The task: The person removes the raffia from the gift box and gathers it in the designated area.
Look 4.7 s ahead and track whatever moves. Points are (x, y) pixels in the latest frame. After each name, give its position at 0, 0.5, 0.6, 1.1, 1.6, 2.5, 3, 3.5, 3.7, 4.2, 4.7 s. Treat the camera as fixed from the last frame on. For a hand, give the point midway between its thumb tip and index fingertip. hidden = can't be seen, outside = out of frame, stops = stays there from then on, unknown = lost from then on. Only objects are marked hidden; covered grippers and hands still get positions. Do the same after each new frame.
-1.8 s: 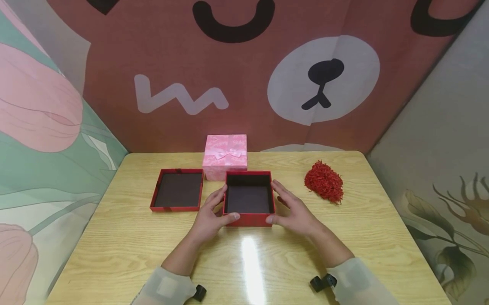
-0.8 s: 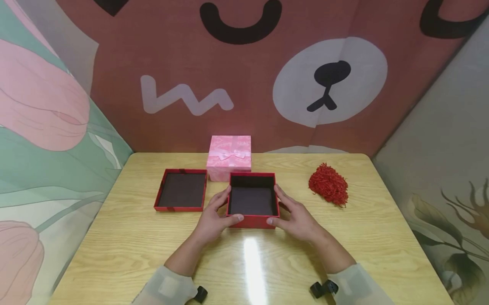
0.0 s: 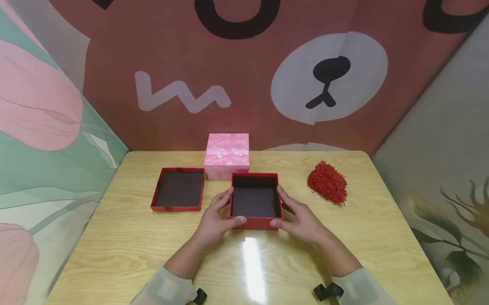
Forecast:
red gift box base: (255, 201) (267, 201) (269, 200) (277, 197) (281, 188) (281, 172) (282, 164) (283, 158) stops
left hand: (241, 203) (252, 202) (254, 202) (263, 197) (267, 188) (270, 170) (271, 161) (271, 155) stops
right hand: (277, 205) (288, 205) (290, 204) (298, 200) (301, 192) (301, 174) (302, 164) (303, 159) stops

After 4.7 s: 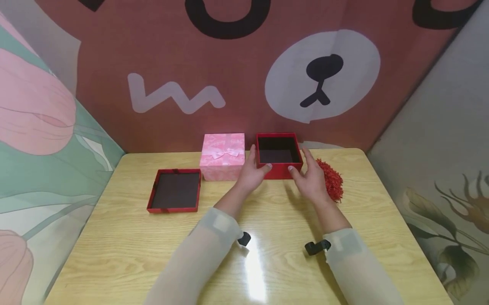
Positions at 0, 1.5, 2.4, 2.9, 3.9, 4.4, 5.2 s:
pink gift box base: (223, 173) (223, 173) (223, 173) (223, 174) (229, 187) (231, 197) (235, 215)
pink box lid with bow: (223, 151) (223, 151) (222, 151) (224, 152) (228, 162) (231, 172) (235, 187)
left hand: (264, 154) (212, 153) (207, 164) (206, 165) (211, 177) (213, 187) (216, 205)
right hand: (298, 156) (251, 167) (241, 163) (243, 160) (250, 172) (253, 180) (259, 198)

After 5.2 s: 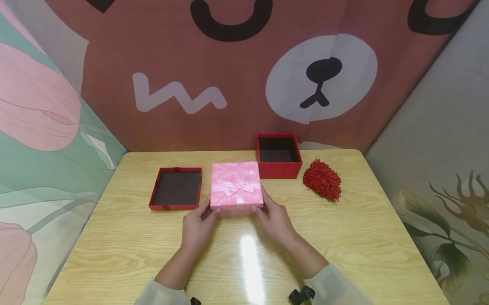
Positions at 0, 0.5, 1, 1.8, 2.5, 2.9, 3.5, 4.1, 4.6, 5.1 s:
pink gift box base: (236, 211) (242, 217) (253, 219) (257, 196) stops
pink box lid with bow: (236, 186) (242, 190) (253, 191) (257, 190) (256, 183) (253, 182) (243, 181) (227, 182) (209, 186) (194, 194)
left hand: (217, 203) (223, 208) (234, 209) (237, 206) (236, 200) (231, 199) (220, 196) (203, 195) (179, 196) (165, 203)
right hand: (259, 196) (265, 204) (276, 205) (280, 203) (281, 197) (278, 196) (269, 193) (258, 196) (243, 206) (226, 216)

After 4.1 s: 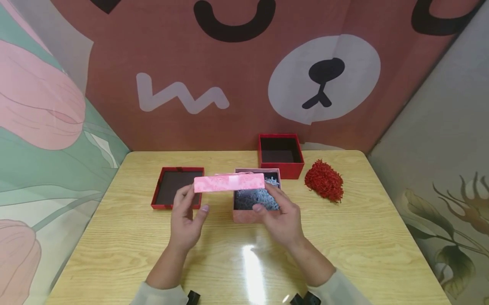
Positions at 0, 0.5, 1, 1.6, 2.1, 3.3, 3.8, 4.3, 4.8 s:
pink box lid with bow: (229, 182) (211, 186) (197, 193) (185, 202) (183, 209) (166, 232) stops
left hand: (205, 195) (182, 195) (167, 202) (156, 213) (158, 227) (145, 245) stops
right hand: (260, 196) (244, 206) (227, 216) (212, 226) (208, 224) (192, 243) stops

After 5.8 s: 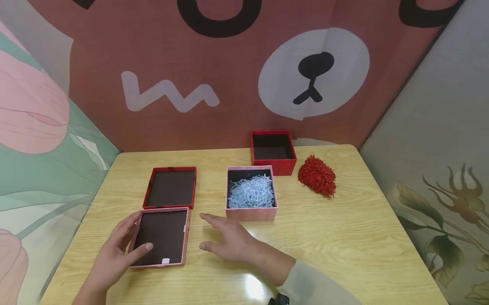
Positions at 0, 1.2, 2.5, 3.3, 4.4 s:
light blue raffia bunch: (251, 192) (251, 192) (251, 192) (237, 195) (237, 198)
left hand: (149, 228) (215, 211) (237, 193) stops
right hand: (201, 229) (232, 207) (247, 184) (240, 193) (233, 201)

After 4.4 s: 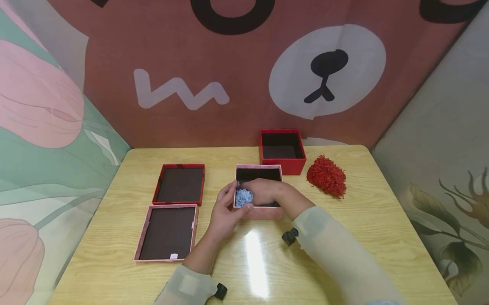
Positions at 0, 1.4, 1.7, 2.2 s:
light blue raffia bunch: (245, 197) (256, 194) (261, 193) (279, 187)
right hand: (241, 199) (249, 197) (253, 191) (270, 181)

